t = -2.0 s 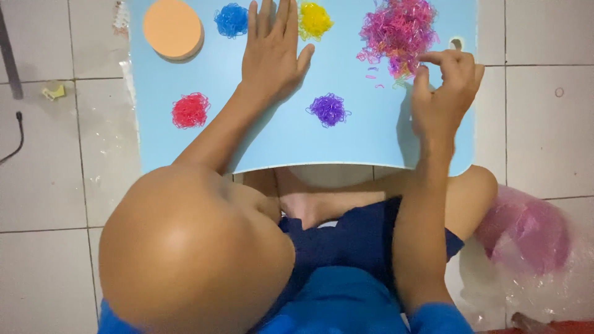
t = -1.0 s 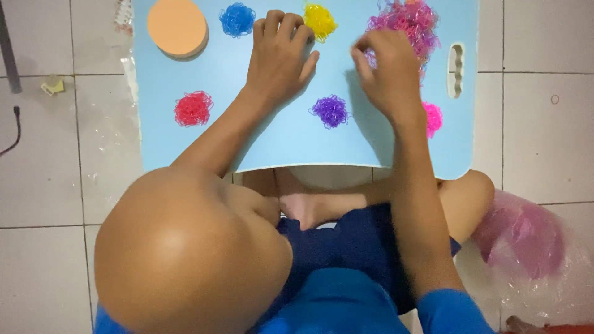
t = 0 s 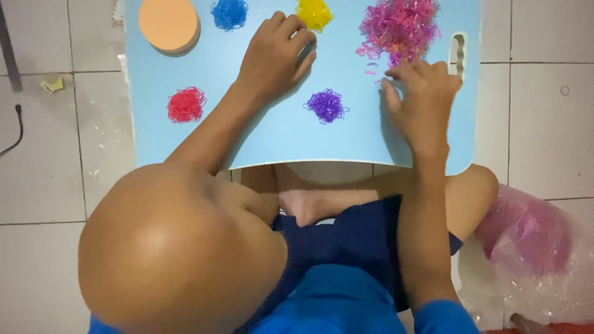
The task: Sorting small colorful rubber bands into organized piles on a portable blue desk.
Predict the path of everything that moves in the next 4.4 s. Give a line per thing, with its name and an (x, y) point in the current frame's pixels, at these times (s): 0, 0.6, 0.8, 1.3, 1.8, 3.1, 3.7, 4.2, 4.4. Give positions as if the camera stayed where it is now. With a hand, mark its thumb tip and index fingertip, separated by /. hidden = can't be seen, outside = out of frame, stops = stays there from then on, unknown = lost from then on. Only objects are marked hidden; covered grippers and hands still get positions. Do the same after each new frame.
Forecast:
right hand: (385, 84)/(387, 75) (414, 88)/(414, 80) (443, 100)/(446, 95) (384, 91)/(386, 74) (382, 70)/(383, 67) (311, 106)/(309, 91) (398, 89)/(399, 76) (314, 114)/(325, 83) (309, 110)/(312, 86)

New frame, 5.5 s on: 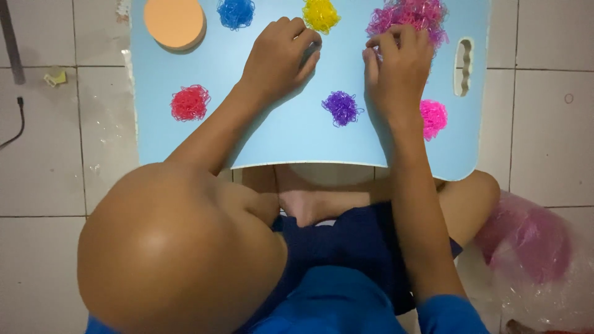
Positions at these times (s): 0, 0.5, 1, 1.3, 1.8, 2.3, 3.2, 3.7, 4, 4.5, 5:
red rubber band: hidden hidden (361, 55) (348, 57) (337, 60) (300, 48) hidden hidden hidden hidden hidden
left hand: (319, 49)/(315, 39) (315, 52)/(313, 41) (317, 49)/(314, 40) (324, 50)/(327, 40) (330, 61)/(327, 57) (294, 47)/(293, 45) (261, 89)/(266, 77) (335, 66)/(344, 59) (347, 48)/(360, 38) (367, 47)/(369, 44) (360, 42)/(360, 40)
right hand: (370, 49)/(371, 44) (369, 54)/(369, 49) (363, 52)/(368, 43) (352, 58)/(356, 44) (345, 62)/(345, 57) (372, 53)/(372, 48) (400, 47)/(399, 40) (369, 57)/(370, 52) (372, 58)/(370, 56) (374, 58)/(376, 55) (382, 57)/(382, 48)

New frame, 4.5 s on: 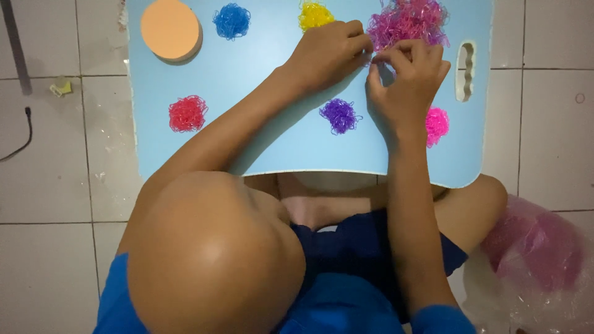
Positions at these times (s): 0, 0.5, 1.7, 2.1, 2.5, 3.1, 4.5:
left hand: (366, 51)/(368, 48) (359, 47)/(359, 45) (217, 16)/(213, 12) (278, 30)/(278, 27) (291, 39)/(296, 25) (336, 53)/(342, 17) (343, 68)/(347, 61)
right hand: (373, 63)/(375, 59) (381, 62)/(381, 53) (370, 58)/(372, 55) (392, 56)/(389, 52) (403, 54)/(395, 48) (419, 49)/(415, 43) (417, 77)/(421, 73)

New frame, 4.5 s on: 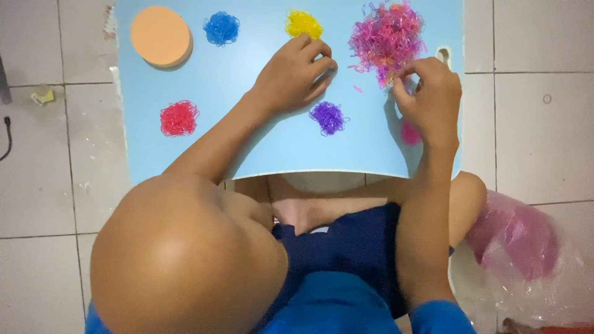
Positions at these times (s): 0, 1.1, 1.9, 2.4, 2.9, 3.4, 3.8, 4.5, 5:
purple rubber band: hidden hidden hidden hidden hidden hidden hidden (333, 60) (338, 98)
left hand: (328, 74)/(331, 67) (293, 25)/(294, 17) (320, 60)/(319, 54) stops
right hand: (398, 81)/(401, 77) (354, 100)/(358, 90) (359, 101)/(363, 90) (398, 109)/(400, 102) (426, 112)/(427, 105) (401, 99)/(402, 88) (348, 76)/(352, 57) (339, 64)/(339, 58) (342, 107)/(340, 94)

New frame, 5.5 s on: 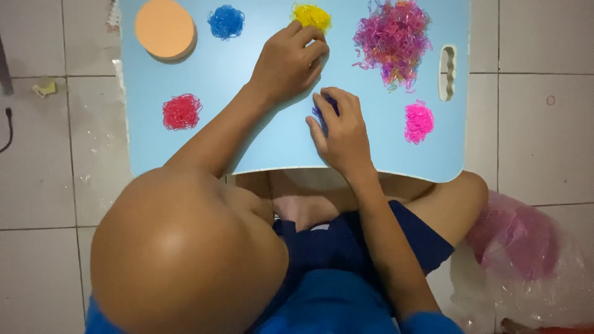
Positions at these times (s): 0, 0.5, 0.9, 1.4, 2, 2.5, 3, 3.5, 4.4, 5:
red rubber band: hidden hidden hidden hidden (357, 61) (353, 65) (336, 62) (332, 67) (183, 88) hidden
left hand: (325, 55)/(324, 48) (324, 50)/(325, 44) (324, 53)/(325, 47) (325, 52)/(324, 45) (327, 52)/(326, 44) (330, 60)/(344, 54) (333, 62)/(325, 67) (331, 58)/(330, 53) (178, 86)/(178, 84) (326, 69)/(328, 59)
right hand: (310, 118)/(315, 96) (313, 120)/(315, 101) (327, 129)/(335, 96) (328, 126)/(334, 95) (362, 70)/(362, 52) (365, 58)/(362, 49) (372, 58)/(369, 52) (366, 60)/(364, 55) (376, 57)/(371, 52) (397, 56)/(390, 49)

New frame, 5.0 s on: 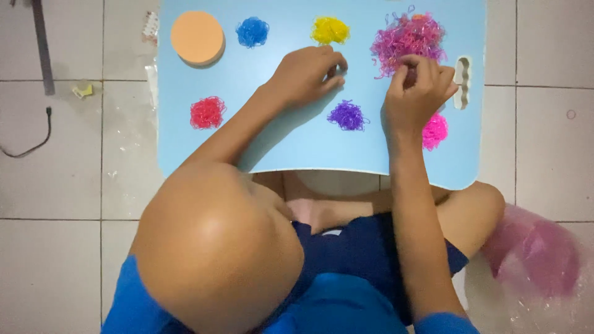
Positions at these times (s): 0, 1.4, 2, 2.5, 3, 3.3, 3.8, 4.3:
yellow rubber band: hidden (407, 92) (352, 76) (350, 74) (346, 69) stops
left hand: (338, 78)/(340, 69) (339, 70)/(339, 68) (346, 73)/(345, 70) (346, 74)/(340, 74) (343, 67)/(338, 67) stops
right hand: (405, 66)/(399, 60) (408, 98)/(413, 94) (357, 79)/(359, 73) (353, 75)/(356, 76) (376, 67)/(378, 68) (376, 68)/(377, 71) (381, 66)/(380, 73) (382, 71)/(382, 74)

